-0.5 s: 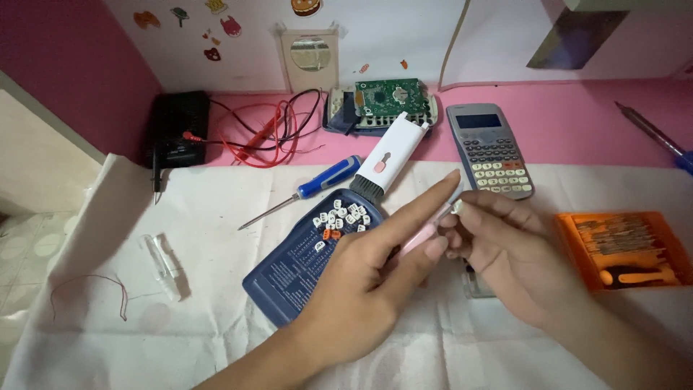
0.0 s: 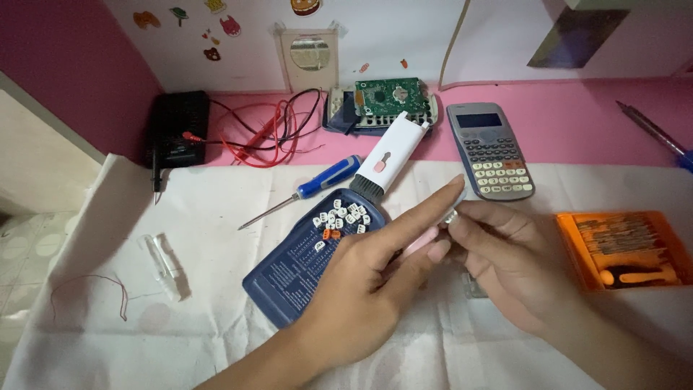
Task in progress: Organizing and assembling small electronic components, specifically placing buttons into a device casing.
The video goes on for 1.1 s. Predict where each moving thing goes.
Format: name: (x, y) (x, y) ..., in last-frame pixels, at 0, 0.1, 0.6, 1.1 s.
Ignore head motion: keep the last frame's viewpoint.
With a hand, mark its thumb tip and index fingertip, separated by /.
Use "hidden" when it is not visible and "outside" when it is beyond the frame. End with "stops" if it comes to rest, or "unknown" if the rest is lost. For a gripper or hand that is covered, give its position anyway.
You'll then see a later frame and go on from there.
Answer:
small white calculator button: (452, 217) (454, 220) (449, 234) (444, 249)
left hand: (441, 250)/(456, 186) (441, 253)/(459, 189) (441, 255)/(468, 191) (446, 267)/(453, 249)
right hand: (459, 225)/(444, 211) (457, 229)/(450, 216) (458, 229)/(448, 221) (451, 251)/(426, 246)

